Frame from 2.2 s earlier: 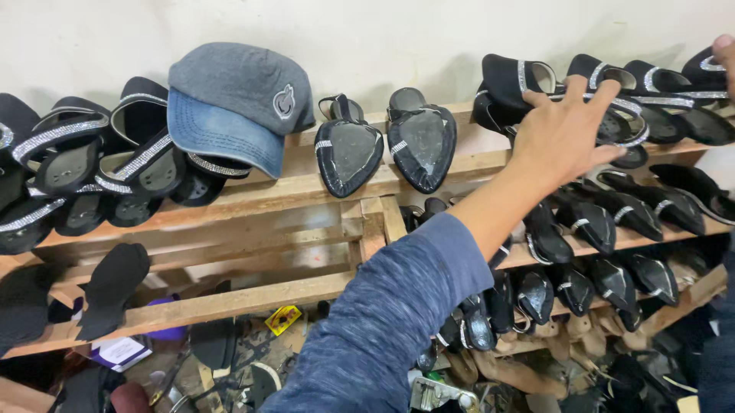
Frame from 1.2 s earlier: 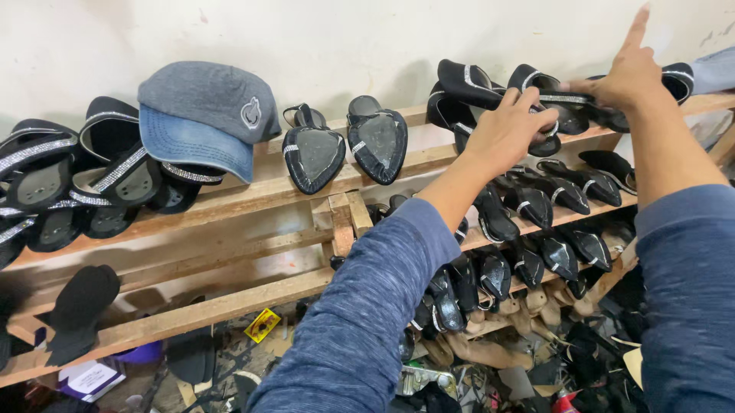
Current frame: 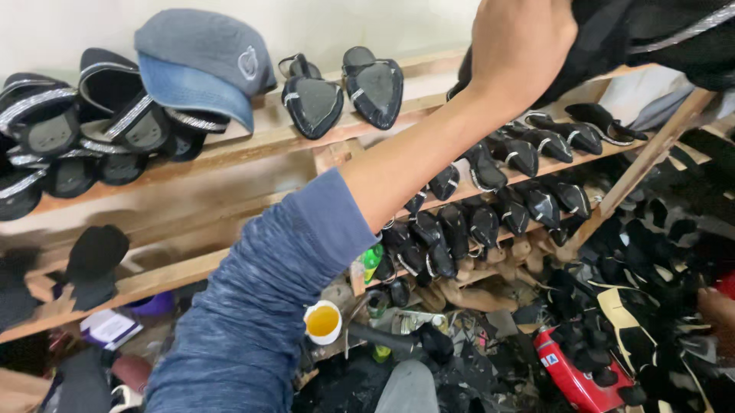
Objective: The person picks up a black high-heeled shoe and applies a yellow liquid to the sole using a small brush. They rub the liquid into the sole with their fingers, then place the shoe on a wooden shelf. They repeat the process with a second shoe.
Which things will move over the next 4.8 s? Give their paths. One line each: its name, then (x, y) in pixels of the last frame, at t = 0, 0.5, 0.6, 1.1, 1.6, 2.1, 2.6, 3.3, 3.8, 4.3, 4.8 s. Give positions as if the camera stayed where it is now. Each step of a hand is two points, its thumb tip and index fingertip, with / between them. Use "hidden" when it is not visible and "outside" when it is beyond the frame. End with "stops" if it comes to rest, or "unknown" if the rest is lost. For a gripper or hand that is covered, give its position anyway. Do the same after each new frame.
bunch of black rhinestone-strap shoes: (632, 40) outside outside outside outside outside outside outside stops
left hand: outside outside outside outside outside outside outside outside/(221, 399) outside/(232, 379) outside/(220, 399) outside

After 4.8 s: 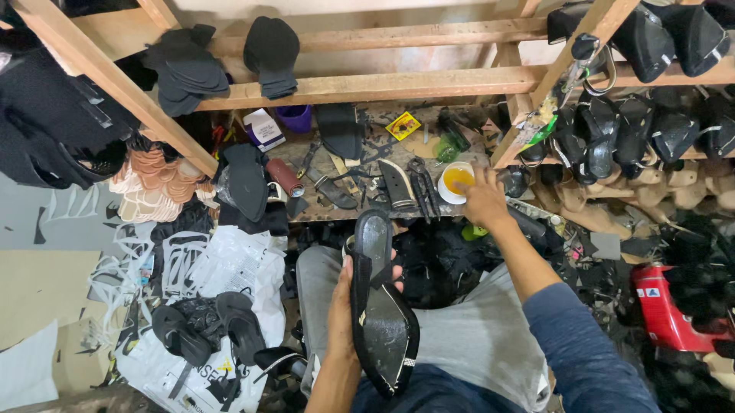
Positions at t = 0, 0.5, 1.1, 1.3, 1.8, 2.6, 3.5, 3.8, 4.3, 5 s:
black pointed shoe with rhinestone strap: (381, 304) (398, 300) (430, 265) (434, 266) (428, 269) (433, 280) (435, 290) (435, 299) (400, 280) (410, 252)
left hand: (344, 260)/(382, 252) (367, 253)/(399, 254) (398, 219)/(430, 230) (404, 221)/(430, 235) (397, 221)/(428, 231) (404, 228)/(433, 241) (407, 238)/(435, 246) (409, 238)/(462, 252) (369, 267)/(410, 261) (378, 232)/(407, 226)
right hand: (469, 206)/(457, 181) (475, 197)/(463, 191) (481, 276)/(438, 220) (478, 271)/(437, 216) (452, 291)/(433, 237) (459, 315)/(436, 267) (468, 275)/(445, 245) (479, 219)/(502, 150) (463, 190)/(469, 167) (469, 221)/(445, 209)

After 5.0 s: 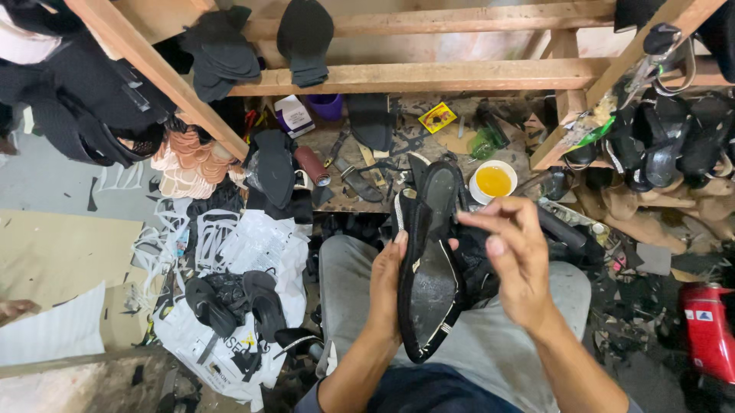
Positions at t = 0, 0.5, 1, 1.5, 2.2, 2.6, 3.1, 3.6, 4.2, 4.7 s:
black pointed shoe with rhinestone strap: (430, 262) (438, 268) (437, 271) (440, 276) (436, 280) (436, 279) (442, 284) (442, 284) (450, 284) (388, 292)
left hand: (398, 238)/(429, 232) (411, 244)/(432, 245) (408, 248)/(432, 254) (407, 252)/(432, 255) (408, 243)/(441, 243) (411, 242)/(444, 242) (420, 243)/(453, 247) (420, 246)/(453, 251) (431, 267)/(453, 271) (357, 273)/(390, 268)
right hand: (496, 238)/(471, 220) (471, 286)/(448, 232) (475, 307)/(444, 250) (477, 323)/(442, 264) (456, 336)/(433, 284) (453, 341)/(429, 294) (450, 349)/(428, 313) (457, 334)/(438, 299) (499, 219)/(512, 163) (490, 197)/(536, 158)

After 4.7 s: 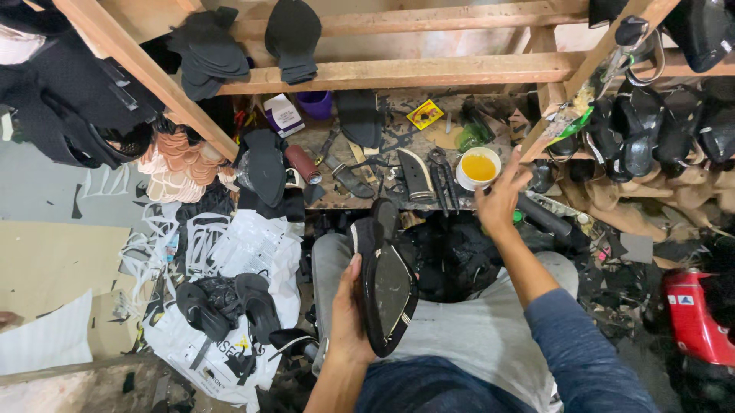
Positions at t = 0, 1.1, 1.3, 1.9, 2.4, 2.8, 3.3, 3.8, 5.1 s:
black pointed shoe with rhinestone strap: (384, 279) (378, 282) (385, 270) (424, 241) (427, 246) (430, 249) (433, 253) (433, 251) (413, 234)
left hand: (353, 261)/(385, 255) (346, 269)/(368, 260) (356, 253)/(381, 247) (395, 221)/(418, 217) (401, 224)/(422, 222) (402, 222)/(427, 223) (408, 224)/(434, 228) (411, 223)/(436, 229) (411, 271)/(406, 245)
right hand: (478, 189)/(521, 149) (490, 182)/(477, 174) (489, 190)/(472, 181) (437, 301)/(416, 240) (441, 312)/(416, 258) (444, 327)/(419, 271) (449, 336)/(419, 288) (448, 343)/(420, 302) (450, 269)/(491, 171)

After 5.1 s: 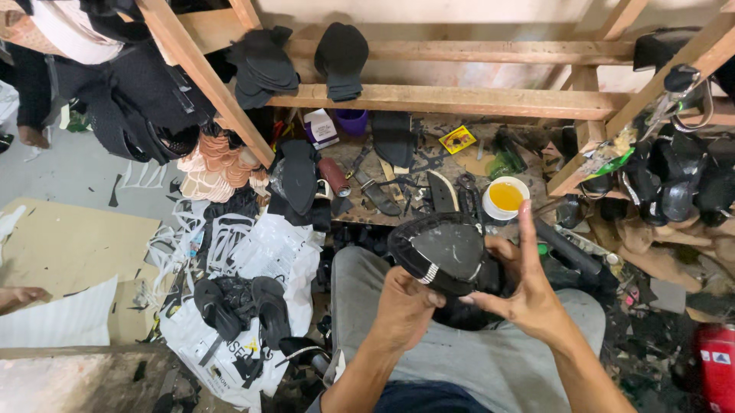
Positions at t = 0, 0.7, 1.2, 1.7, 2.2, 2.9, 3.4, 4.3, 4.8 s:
black pointed shoe with rhinestone strap: (443, 257) (424, 270) (465, 265) (468, 269) (470, 275) (472, 289) (468, 300) (472, 312) (471, 311)
left hand: (438, 294)/(435, 267) (427, 294)/(423, 277) (466, 282)/(465, 266) (466, 289)/(463, 267) (465, 295)/(462, 281) (455, 310)/(456, 295) (450, 314)/(455, 301) (449, 308)/(461, 291) (449, 306)/(462, 292)
right hand: (477, 296)/(527, 203) (498, 201)/(509, 205) (505, 328)/(471, 255) (516, 314)/(467, 261) (504, 319)/(467, 265) (509, 297)/(485, 249) (494, 289)/(484, 246) (493, 297)/(488, 254) (499, 306)/(487, 262)

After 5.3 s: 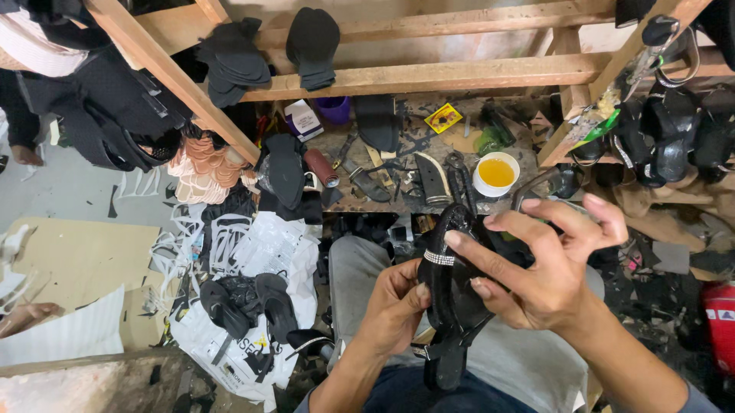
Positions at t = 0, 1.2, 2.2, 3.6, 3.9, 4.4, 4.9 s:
black pointed shoe with rhinestone strap: (452, 293) (447, 282) (415, 271) (435, 280) (440, 285) stops
left hand: (426, 289)/(443, 275) (410, 284)/(436, 263) (405, 316)/(403, 276) (413, 269)/(423, 267) (416, 274)/(425, 273) stops
right hand: (471, 286)/(457, 248) (508, 307)/(497, 269) (512, 178)/(518, 157) (469, 260)/(453, 207) (475, 256)/(458, 207) (466, 275)/(453, 224) (468, 283)/(451, 235)

